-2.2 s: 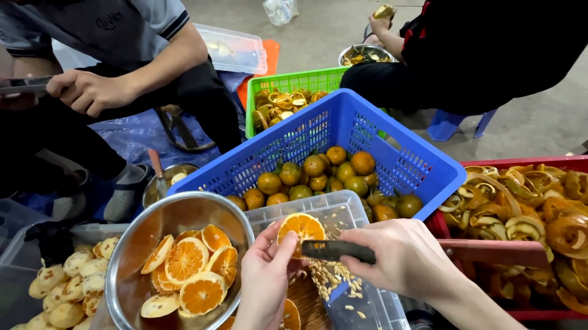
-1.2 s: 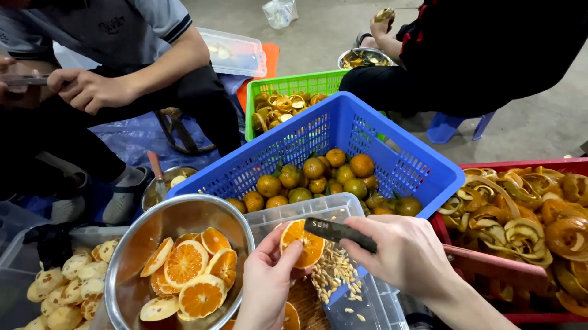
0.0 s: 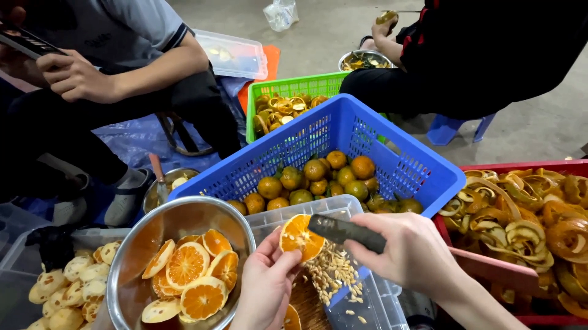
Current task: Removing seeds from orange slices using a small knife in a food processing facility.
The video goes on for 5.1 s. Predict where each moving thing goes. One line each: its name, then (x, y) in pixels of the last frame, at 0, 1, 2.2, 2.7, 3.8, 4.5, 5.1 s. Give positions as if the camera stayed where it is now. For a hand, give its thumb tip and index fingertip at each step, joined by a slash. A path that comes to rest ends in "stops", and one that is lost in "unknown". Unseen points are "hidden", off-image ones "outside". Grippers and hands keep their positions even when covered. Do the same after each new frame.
small dark knife: (342, 232) (342, 232) (338, 239) (333, 243) (339, 234) (342, 236) (339, 240)
left hand: (300, 252)/(290, 226) (292, 241)/(294, 229) (303, 246)/(296, 226) (300, 247)/(289, 226) (296, 243)/(291, 224) (309, 265)/(290, 222) (293, 242)/(298, 224)

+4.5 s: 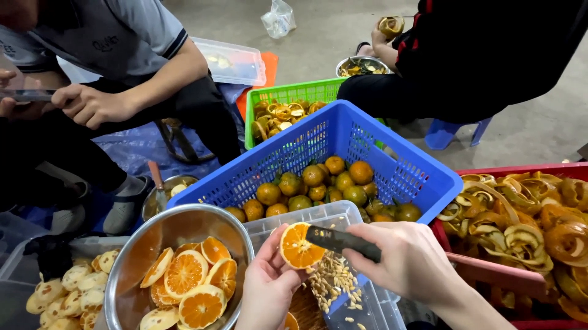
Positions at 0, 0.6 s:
left hand: (308, 270)/(289, 227) (291, 248)/(296, 230)

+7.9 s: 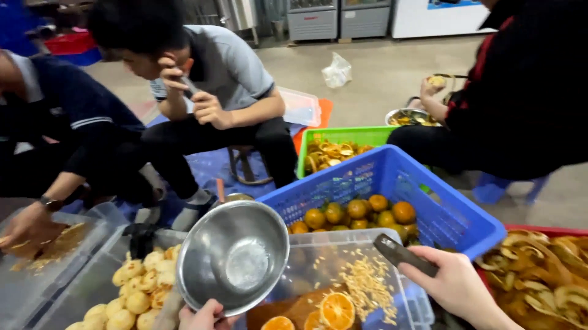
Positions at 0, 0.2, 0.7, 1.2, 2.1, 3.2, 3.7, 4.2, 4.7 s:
small dark knife: (401, 255) (415, 258) (404, 263) (382, 270) (376, 274) (381, 267) (373, 270) (376, 270) (380, 272)
steel mixing bowl: (233, 258) (247, 256) stops
orange slice: (278, 324) (278, 324) outside (318, 302) (343, 269) (342, 273) (347, 274) (350, 274) (352, 275)
left hand: (219, 307)/(199, 306) (223, 293)/(206, 298) outside/(259, 319) (326, 300)/(313, 283) (346, 269)/(336, 261) (340, 272)/(334, 264) (347, 273)/(344, 262) stops
right hand: (403, 267)/(404, 258) (417, 269)/(414, 261) (408, 275)/(405, 266) (386, 279)/(387, 264) (386, 283)/(384, 271) (392, 280)/(397, 279) (385, 277)/(384, 269) (388, 277)/(388, 270) (392, 279)/(391, 272)

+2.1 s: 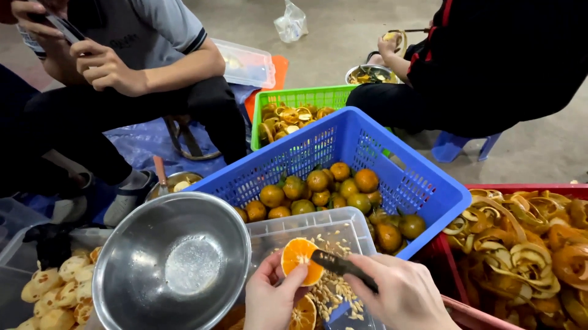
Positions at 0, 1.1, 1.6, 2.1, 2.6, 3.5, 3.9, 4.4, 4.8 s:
small dark knife: (340, 267) (345, 255) (337, 265) (341, 264) (345, 266) (358, 261) (361, 259) (360, 272) (357, 272)
orange slice: (302, 261) (302, 266) (308, 268) (310, 269) (313, 271) (314, 262) (315, 264) (254, 239) (231, 258)
left hand: (306, 263)/(294, 252) (299, 267)/(292, 256) (307, 269)/(303, 253) (305, 272)/(303, 251) (305, 276)/(307, 253) (304, 270)/(301, 250) (305, 272)/(301, 251) (248, 247)/(240, 228) (184, 253)/(172, 235)
right hand: (352, 276)/(349, 262) (358, 269)/(363, 268) (351, 272)/(349, 262) (354, 272)/(354, 263) (359, 273)/(358, 266) (368, 274)/(365, 265) (370, 271)/(364, 260) (367, 284)/(363, 266) (362, 285)/(361, 265)

